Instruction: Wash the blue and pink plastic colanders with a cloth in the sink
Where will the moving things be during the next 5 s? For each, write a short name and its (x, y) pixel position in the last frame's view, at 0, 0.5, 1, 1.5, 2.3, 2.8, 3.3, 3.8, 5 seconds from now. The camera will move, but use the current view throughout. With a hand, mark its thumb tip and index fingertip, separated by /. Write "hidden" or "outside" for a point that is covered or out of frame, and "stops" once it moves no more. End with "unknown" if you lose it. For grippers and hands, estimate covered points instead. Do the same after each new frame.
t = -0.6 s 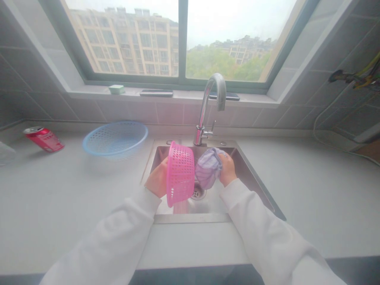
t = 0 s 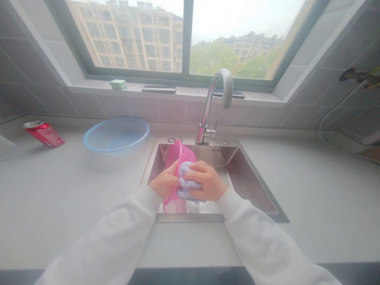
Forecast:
pink plastic colander: (179, 169) (182, 172) (187, 181) (188, 181) (187, 178) (186, 175) (179, 173) (183, 172) (185, 173)
lavender cloth: (189, 181) (188, 183) (206, 171) (210, 171) (212, 166) (211, 165) (193, 178) (190, 187) (210, 168)
left hand: (187, 185)/(193, 159) (190, 188)/(198, 161) (188, 200)/(202, 168) (186, 206)/(203, 171) (187, 177)/(192, 155) (188, 179)/(192, 157) (188, 192)/(194, 158) (189, 193)/(197, 162) (181, 181)/(189, 151)
right hand: (193, 183)/(186, 177) (191, 181)/(186, 175) (209, 161)/(206, 154) (211, 157)/(210, 152) (216, 151)/(217, 152) (217, 152)/(217, 151) (195, 175)/(190, 169) (197, 185)/(190, 180) (217, 154)/(217, 156)

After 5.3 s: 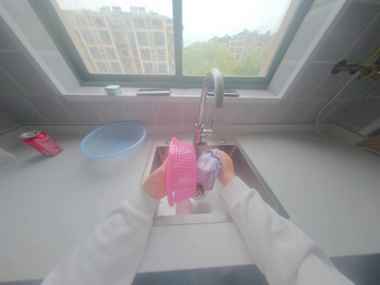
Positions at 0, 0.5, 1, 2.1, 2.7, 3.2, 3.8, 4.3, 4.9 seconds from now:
pink plastic colander: (182, 172) (184, 177) (176, 179) (176, 178) (187, 180) (181, 169) (183, 176) (187, 184) (184, 182)
lavender cloth: (208, 169) (209, 168) (188, 187) (186, 190) (210, 172) (208, 169) (205, 167) (209, 169) (208, 171)
left hand: (176, 169)/(185, 155) (186, 182)/(190, 159) (187, 197)/(193, 169) (181, 195)/(195, 167) (180, 196)/(197, 168) (175, 167)/(184, 152) (186, 186)/(189, 157) (186, 207)/(202, 168) (185, 206)/(200, 166)
right hand: (215, 154)/(217, 156) (215, 154)/(217, 157) (192, 191)/(184, 187) (191, 182)/(184, 179) (212, 155)/(210, 155) (210, 155)/(209, 155) (208, 157)/(206, 155) (208, 158)/(205, 152) (207, 159)/(203, 153)

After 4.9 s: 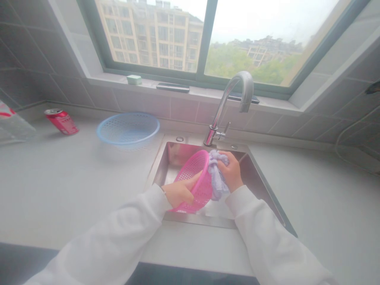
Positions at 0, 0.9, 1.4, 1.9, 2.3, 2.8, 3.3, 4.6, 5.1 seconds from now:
pink plastic colander: (194, 181) (194, 171) (193, 169) (196, 181) (187, 175) (187, 172) (187, 176) (194, 177) (189, 179)
lavender cloth: (218, 174) (216, 171) (216, 172) (216, 169) (198, 183) (194, 191) (208, 180) hidden (213, 179)
left hand: (193, 206)/(211, 168) (190, 180)/(196, 150) (187, 162)/(194, 149) (198, 180)/(204, 162) (192, 191)/(202, 162) (195, 190)/(200, 156) (194, 197)/(205, 162) (193, 181)/(200, 156) (193, 203)/(209, 170)
right hand: (218, 162)/(216, 155) (221, 160)/(219, 158) (222, 160)/(220, 158) (221, 162)/(220, 156) (202, 183)/(195, 177) (200, 186)/(194, 180) (210, 172)/(207, 166) unknown

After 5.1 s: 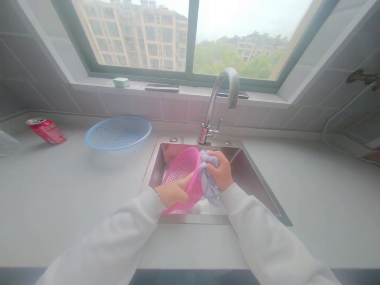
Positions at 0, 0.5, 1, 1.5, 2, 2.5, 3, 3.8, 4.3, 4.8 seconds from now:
pink plastic colander: (183, 179) (180, 173) (182, 175) (193, 184) (182, 174) (186, 175) (187, 181) (184, 179) (192, 182) (185, 167)
lavender cloth: (208, 177) (191, 190) (192, 190) (216, 173) (213, 170) (211, 168) (213, 177) (206, 177) (214, 169) (210, 171)
left hand: (189, 203)/(204, 168) (189, 193)/(198, 162) (190, 193)/(199, 161) (189, 202)/(206, 172) (175, 165)/(189, 157) (186, 184)/(195, 159) (186, 205)/(207, 174) (188, 202)/(205, 168) (189, 204)/(207, 170) (183, 172)/(190, 154)
right hand: (207, 165)/(205, 158) (193, 183)/(188, 177) (194, 182)/(190, 177) (217, 156)/(217, 154) (218, 156)/(217, 154) (217, 158)/(216, 154) (209, 163)/(208, 157) (206, 166)/(204, 159) (216, 155)/(216, 154) (218, 154)/(218, 156)

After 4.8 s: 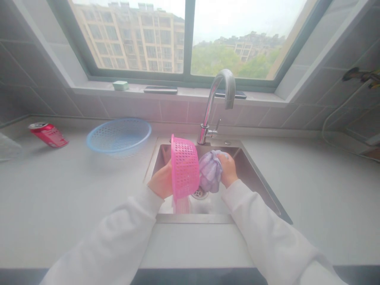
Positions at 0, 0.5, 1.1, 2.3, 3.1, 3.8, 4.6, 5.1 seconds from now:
pink plastic colander: (185, 168) (184, 174) (184, 179) (192, 183) (180, 176) (181, 172) (188, 170) (187, 179)
lavender cloth: (210, 171) (205, 172) (208, 176) hidden (200, 179) (189, 196) (212, 171) (212, 172)
left hand: (183, 172)/(190, 155) (190, 188)/(195, 161) (191, 204)/(206, 171) (192, 173)/(202, 165) (189, 188)/(194, 158) (191, 193)/(198, 162) (185, 178)/(194, 156) (186, 176)/(195, 160)
right hand: (217, 154)/(217, 156) (208, 165)/(206, 161) (207, 165)/(204, 158) unknown

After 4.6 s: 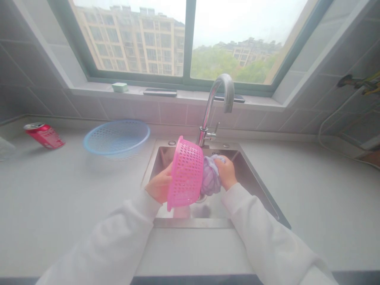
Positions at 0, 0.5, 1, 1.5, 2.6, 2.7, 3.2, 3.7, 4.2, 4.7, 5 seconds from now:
pink plastic colander: (186, 173) (185, 183) (176, 179) (177, 181) (183, 173) (185, 177) (183, 181) (179, 177) (180, 184) (182, 184) (179, 178)
lavender cloth: (211, 174) (210, 175) (197, 189) (196, 184) (209, 175) (210, 174) (209, 175) (185, 198) (203, 181) (204, 181) (188, 194)
left hand: (183, 181)/(193, 159) (184, 179)/(193, 163) (188, 194)/(196, 168) (188, 201)/(199, 172) (183, 177)/(194, 162) (188, 187)/(194, 160) (191, 184)/(192, 164) (177, 160)/(196, 170) (190, 175)/(203, 172) (188, 174)/(204, 178) (178, 161)/(200, 167)
right hand: (216, 160)/(214, 159) (215, 160)/(214, 159) (202, 185)/(196, 179) (198, 181)/(193, 176) (215, 158)/(215, 157) (216, 158)/(215, 157) (216, 158)/(215, 157) (185, 197)/(180, 194) (201, 170)/(198, 164) (203, 168)/(201, 162) (190, 189)/(186, 186)

